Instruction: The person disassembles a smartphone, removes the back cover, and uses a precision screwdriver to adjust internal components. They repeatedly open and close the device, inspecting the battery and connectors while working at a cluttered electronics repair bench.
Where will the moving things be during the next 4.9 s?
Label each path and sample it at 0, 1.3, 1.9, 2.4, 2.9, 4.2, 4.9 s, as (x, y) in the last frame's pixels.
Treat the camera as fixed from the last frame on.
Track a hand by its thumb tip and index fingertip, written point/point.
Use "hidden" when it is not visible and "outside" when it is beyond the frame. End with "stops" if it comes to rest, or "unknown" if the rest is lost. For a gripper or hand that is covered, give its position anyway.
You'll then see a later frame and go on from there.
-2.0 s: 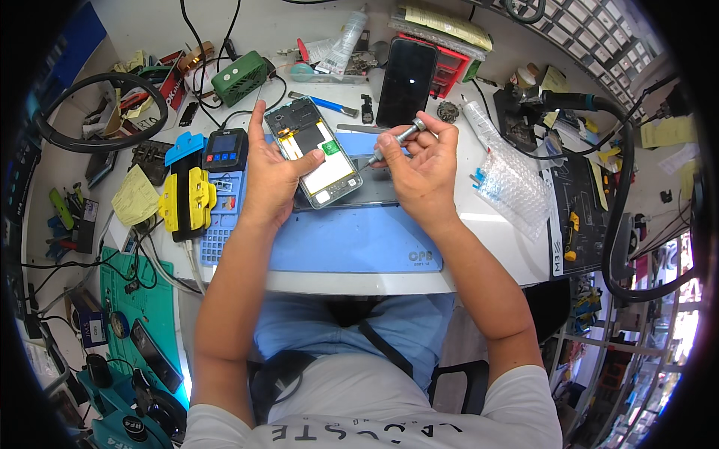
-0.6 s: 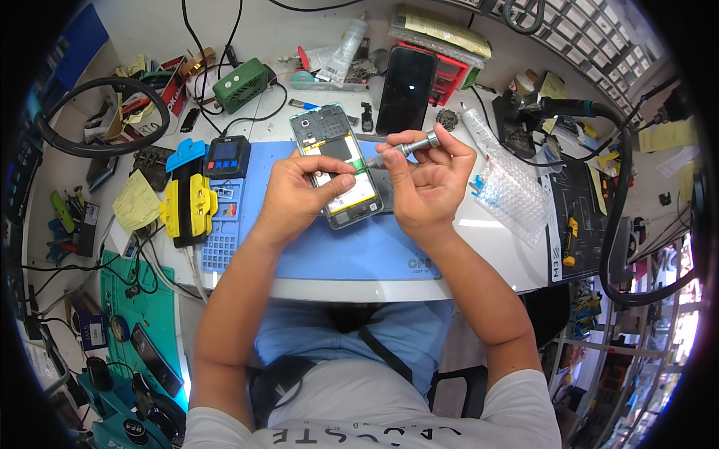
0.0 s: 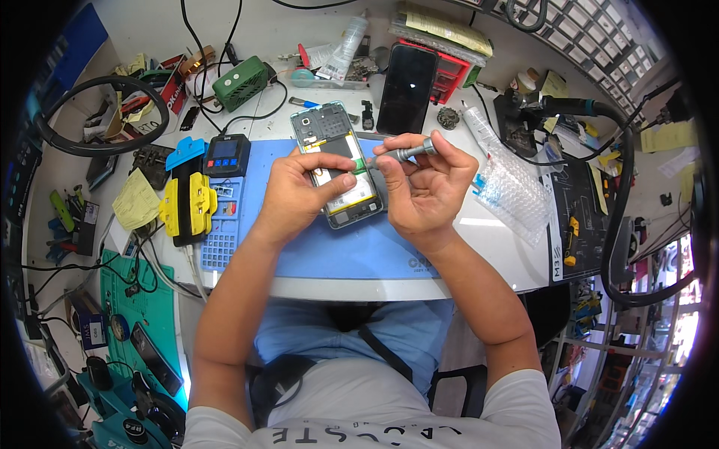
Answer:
opened smartphone with exposed battery: (337, 164) (318, 154) (315, 151) (315, 151) (316, 152) (310, 138) (318, 141)
silver precision screwdriver: (401, 155) (402, 160) (390, 157) (377, 151) (380, 150) (399, 152) (394, 149)
left hand: (352, 182)/(349, 164) (342, 176)/(331, 137) (336, 176)/(322, 133) (325, 172)/(314, 132) (325, 172)/(315, 132) (338, 180)/(312, 120) (337, 183)/(319, 122)
right hand: (382, 166)/(431, 135) (381, 167)/(420, 141) (382, 163)/(400, 144) (377, 167)/(389, 139) (370, 162)/(389, 137) (386, 160)/(410, 125) (388, 151)/(421, 120)

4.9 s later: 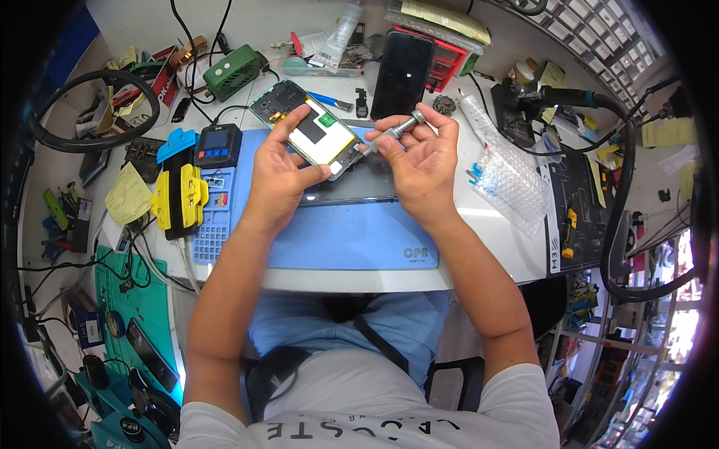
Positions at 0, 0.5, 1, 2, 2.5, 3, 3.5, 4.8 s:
silver precision screwdriver: (389, 137) (387, 137) (388, 139) (384, 150) (382, 150) (383, 141) (372, 153) (378, 142)
left hand: (330, 172)/(312, 111) (334, 174)/(315, 110) (338, 175)/(317, 111) (352, 164)/(327, 105) (352, 166)/(327, 105) (348, 168)/(324, 107) (338, 173)/(318, 109) (331, 169)/(317, 113)
right hand: (382, 139)/(416, 107) (381, 139)/(413, 108) (378, 150)/(411, 113) (389, 154)/(409, 125) (386, 156)/(404, 128) (378, 158)/(401, 124) (367, 160)/(392, 133) (381, 145)/(407, 111)

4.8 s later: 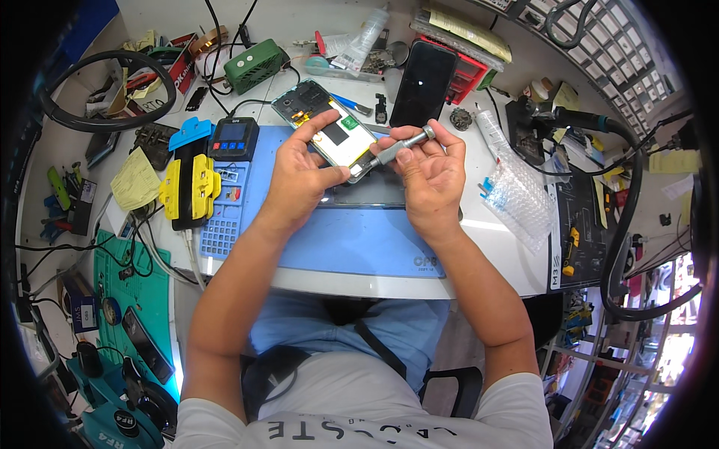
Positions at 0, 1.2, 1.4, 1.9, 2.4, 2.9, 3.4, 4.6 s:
silver precision screwdriver: (397, 149) (395, 152) (390, 163) (381, 164) (377, 168) (387, 170) (385, 168) (414, 150)
left hand: (348, 173)/(338, 115) (351, 169)/(337, 115) (353, 172)/(339, 115) (352, 173)/(341, 116) (350, 173)/(340, 115) (349, 174)/(340, 114) (352, 174)/(339, 113) (347, 173)/(349, 135)
right hand: (400, 153)/(428, 121) (396, 159)/(428, 124) (382, 172)/(413, 142) (373, 175)/(397, 151) (373, 180)/(400, 158) (373, 179)/(406, 152) (367, 180)/(402, 155) (395, 157)/(445, 131)

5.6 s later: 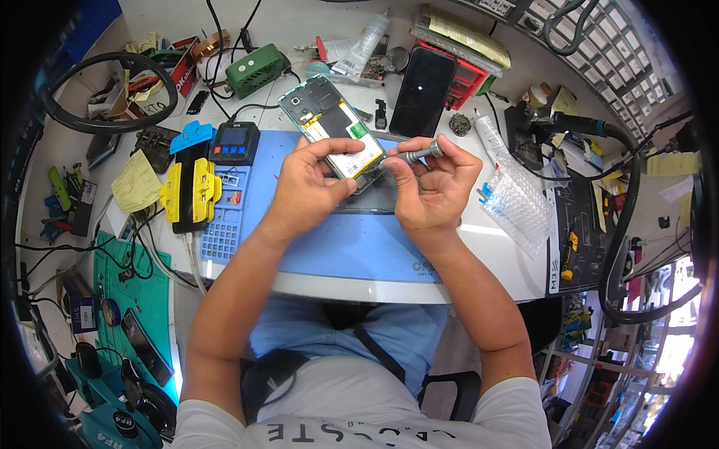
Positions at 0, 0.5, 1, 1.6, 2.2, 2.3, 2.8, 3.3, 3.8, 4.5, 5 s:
silver precision screwdriver: (408, 157) (406, 158) (413, 161) (415, 157) (399, 151) (401, 159) (381, 170) (379, 173) (383, 178) (418, 151) (418, 160)
left hand: (355, 186)/(361, 148) (357, 186)/(361, 146) (354, 183)/(357, 142) (354, 181)/(355, 140) (352, 181)/(350, 137) (353, 181)/(350, 137) (353, 175)/(342, 134) (352, 176)/(343, 138) (353, 176)/(344, 141) (364, 184)/(362, 162) (361, 181)/(358, 169)
right hand: (389, 166)/(436, 140) (387, 168)/(434, 142) (393, 169)/(442, 146) (396, 164)/(441, 141) (395, 162)/(419, 143) (390, 164)/(419, 145) (374, 179)/(399, 161) (380, 181)/(399, 165) (377, 182)/(402, 164) (403, 159)/(453, 134) (394, 168)/(450, 144)

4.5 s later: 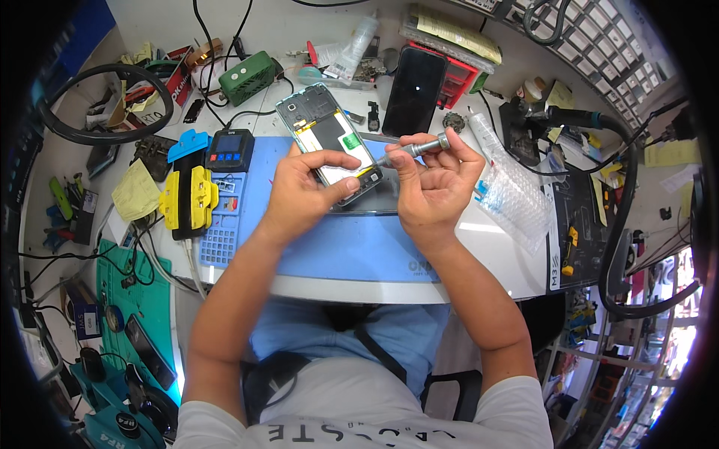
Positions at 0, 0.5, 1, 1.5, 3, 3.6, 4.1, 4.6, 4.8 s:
silver precision screwdriver: (409, 152) (408, 160) (404, 163) (398, 163) (384, 162) (392, 158) (407, 151) stops
left hand: (357, 186)/(354, 165) (354, 183)/(351, 171) (357, 183)/(353, 168) (354, 179)/(351, 153) (349, 178)/(348, 151) (347, 174)/(345, 150) (337, 172)/(336, 147) stops
right hand: (394, 159)/(444, 132) (385, 169)/(439, 143) (383, 172)/(438, 146) (380, 173)/(424, 145) (377, 174)/(403, 152) (377, 169)/(414, 134) (397, 154)/(433, 126) (402, 148)/(434, 124) (401, 149)/(434, 124)

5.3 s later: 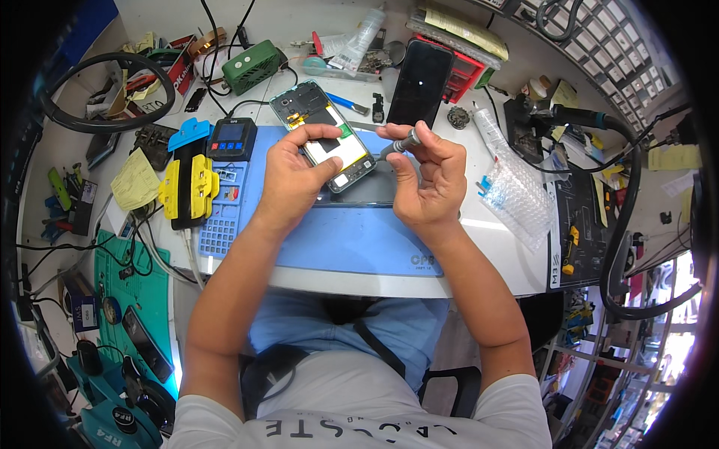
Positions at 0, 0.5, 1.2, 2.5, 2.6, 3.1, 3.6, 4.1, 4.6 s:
opened smartphone with exposed battery: (324, 135) (324, 135) (324, 134) (308, 135) (311, 136) (349, 167) (354, 171) (355, 172) (348, 179)
silver precision screwdriver: (398, 147) (398, 148) (393, 144) (398, 146) (398, 145) (433, 134) (430, 134) (432, 135) (402, 149)
left hand: (345, 166)/(341, 133) (342, 162)/(314, 97) (343, 161)/(297, 89) (322, 147)/(259, 102) (323, 136)/(276, 100) (360, 170)/(340, 119) (365, 176)/(344, 120) (364, 176)/(345, 122) (358, 165)/(344, 133)
right hand: (390, 154)/(417, 129) (394, 155)/(409, 142) (389, 150)/(408, 134) (387, 150)/(418, 124) (388, 151)/(419, 123) (431, 132)/(467, 109) (424, 134)/(460, 111) (420, 136)/(466, 113) (389, 162)/(417, 143)

